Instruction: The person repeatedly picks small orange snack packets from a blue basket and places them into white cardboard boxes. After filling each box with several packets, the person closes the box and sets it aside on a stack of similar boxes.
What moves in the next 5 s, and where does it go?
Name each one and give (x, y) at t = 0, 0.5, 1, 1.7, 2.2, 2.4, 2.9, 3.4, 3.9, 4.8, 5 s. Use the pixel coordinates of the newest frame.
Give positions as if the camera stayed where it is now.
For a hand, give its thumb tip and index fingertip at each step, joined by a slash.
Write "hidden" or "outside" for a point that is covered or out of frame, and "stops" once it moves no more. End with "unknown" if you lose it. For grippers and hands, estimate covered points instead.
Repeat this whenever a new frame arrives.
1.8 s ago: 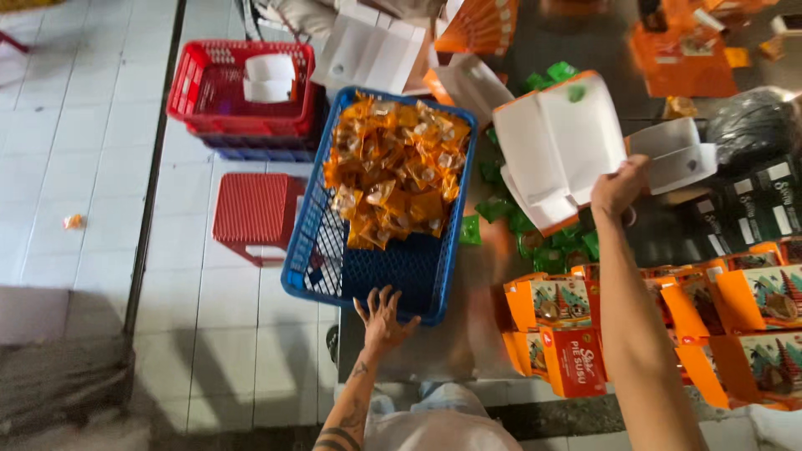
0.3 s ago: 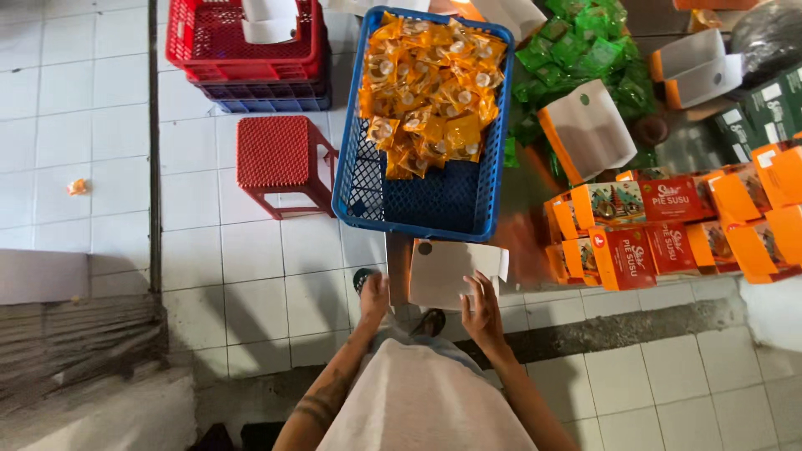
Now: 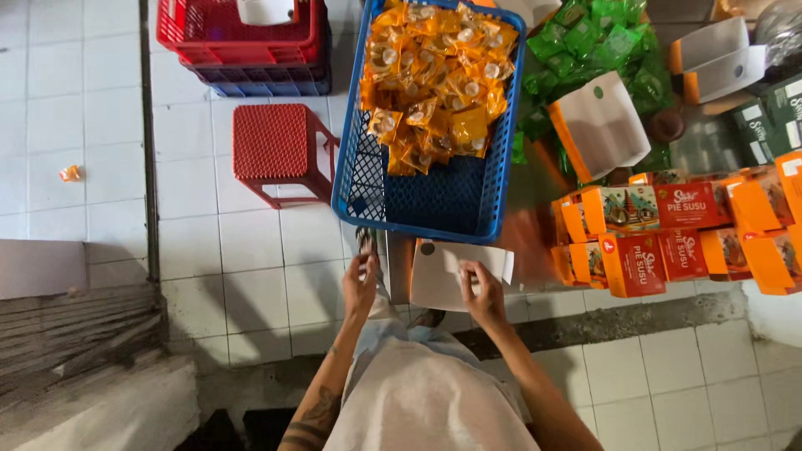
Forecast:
bunch of orange snack packets: hidden hidden hidden (419, 68) (422, 99) (403, 146) (420, 263) (422, 228) (461, 240) (452, 293) (449, 308)
left hand: (370, 261)/(375, 260) (375, 153)/(368, 138) (378, 157)/(353, 124) (375, 165)/(356, 132) (373, 154)/(351, 120) (382, 151)/(379, 136) (402, 224)/(411, 216) (430, 218)/(434, 218) (462, 225)/(460, 222) (432, 275)/(433, 267) (428, 287)/(433, 277)
right hand: (462, 277)/(460, 270) (412, 123)/(421, 126) (409, 54)/(431, 100) (399, 46)/(427, 82) (425, 84)/(436, 101) (401, 133)/(414, 142) (440, 266)/(452, 274) (420, 247)/(467, 235) (477, 250)/(497, 236) (470, 292)/(473, 290) (443, 307)/(452, 295)

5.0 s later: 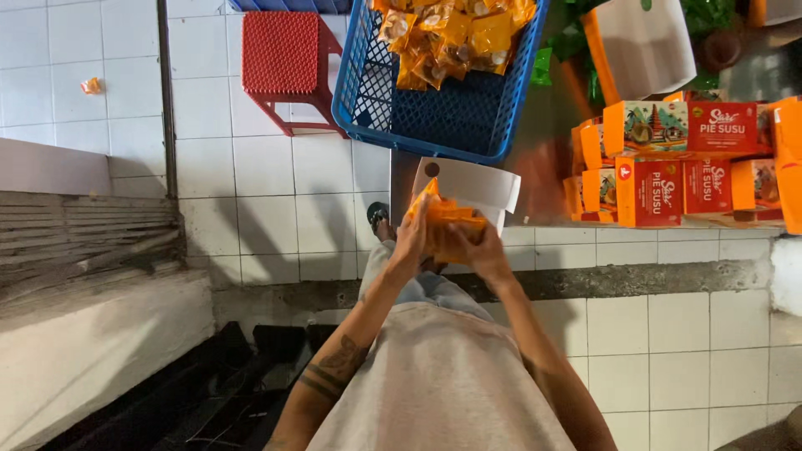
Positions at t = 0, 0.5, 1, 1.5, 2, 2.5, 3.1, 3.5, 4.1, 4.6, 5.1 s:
bunch of orange snack packets: (447, 225) (457, 219) (432, 212) stops
small stack of orange snack packets: hidden (401, 215) (396, 207) (340, 91) (319, 93) (385, 123) (458, 234) (479, 221) (454, 213) stops
left hand: (427, 200)/(435, 195) (396, 194)/(407, 208) (404, 183)/(410, 195) (327, 109)/(353, 105) (310, 86)/(339, 85) (353, 120)/(385, 121) (468, 222)/(465, 226) (433, 219)/(412, 204) (403, 190)/(397, 175) (445, 70)/(450, 35) (436, 41)/(442, 13)
right hand: (441, 225)/(454, 216) (445, 209)/(466, 217) (429, 206)/(457, 201) (427, 19)/(455, 13) (408, 34)/(414, 45) (414, 96)/(411, 105) (442, 289)/(470, 208) (462, 219)/(478, 224) (471, 180)/(477, 177) (449, 32)/(503, 1) (510, 53)/(513, 48)

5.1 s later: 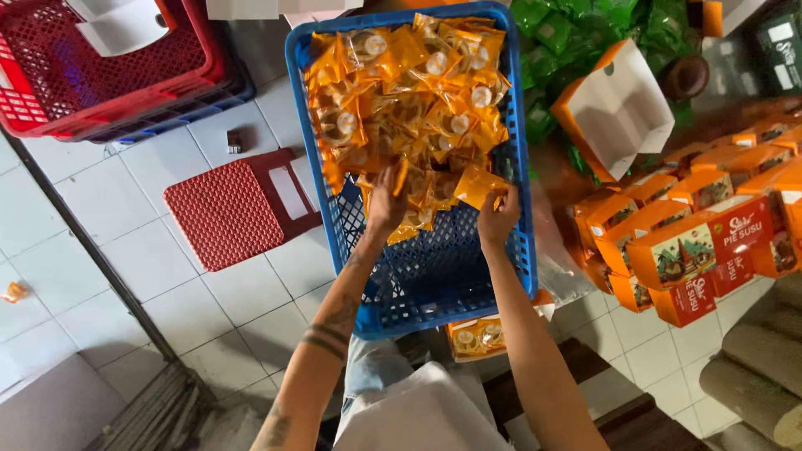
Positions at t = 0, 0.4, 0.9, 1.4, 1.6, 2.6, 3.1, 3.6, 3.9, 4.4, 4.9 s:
bunch of orange snack packets: (480, 188) (429, 238) (494, 340) (528, 389) (545, 397) (579, 420) (578, 420) (535, 338) (524, 327) stops
left hand: (412, 189)/(408, 161) (402, 222)/(433, 226) (477, 317)/(484, 305) (507, 370)/(506, 374) (474, 382)/(467, 348) (544, 409)/(552, 379) (546, 410)/(547, 372) (474, 367)/(459, 352) (462, 369)/(436, 357) (488, 361)/(488, 333) (481, 362)/(481, 332)
right hand: (500, 185)/(499, 177) (454, 230)/(447, 210) (536, 348)/(535, 343) (530, 415)/(526, 395) (548, 413)/(546, 412) (619, 411)/(619, 413) (576, 437)/(604, 398) (527, 339)/(539, 320) (523, 329)/(533, 309) (512, 343)/(505, 324) (497, 345)/(480, 331)

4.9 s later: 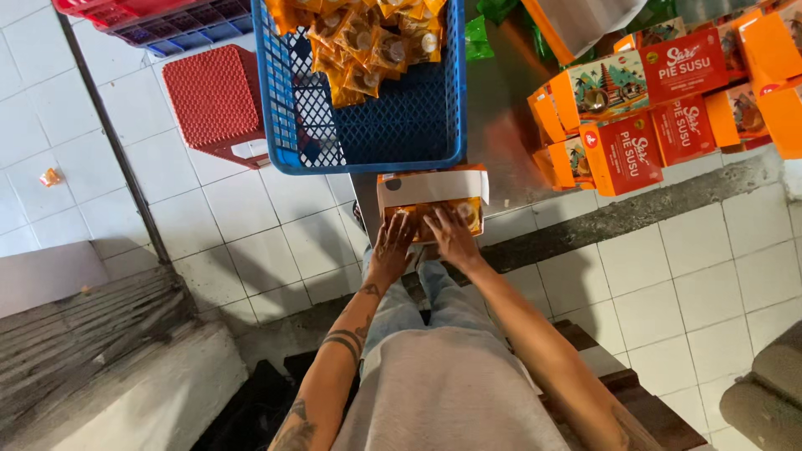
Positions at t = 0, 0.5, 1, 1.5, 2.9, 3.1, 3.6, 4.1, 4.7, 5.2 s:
orange and white cardboard pie box: (431, 205) (434, 210) (426, 210) (429, 206) (657, 188) (676, 156) (656, 131) stops
orange and white cardboard pie box: (583, 23) (583, 23) (583, 23) (583, 23) (583, 23) (583, 23) (583, 23) (583, 23) outside outside
left hand: (420, 258)/(421, 221) (390, 201)/(378, 169) (395, 232)/(389, 210) (386, 224)/(405, 201) (467, 240)/(456, 198) (442, 226)/(434, 181) (403, 192)/(398, 150) (552, 159)/(530, 126) (473, 156)/(456, 132) (427, 186)/(415, 173)
right hand: (434, 236)/(417, 215) (478, 187)/(483, 172) (465, 235)/(457, 201) (449, 233)/(446, 187) (638, 214)/(641, 192) (651, 169)/(640, 182) (585, 169)/(616, 164) (557, 25)/(568, 14) (531, 6)/(537, 2) (467, 86)/(461, 92)

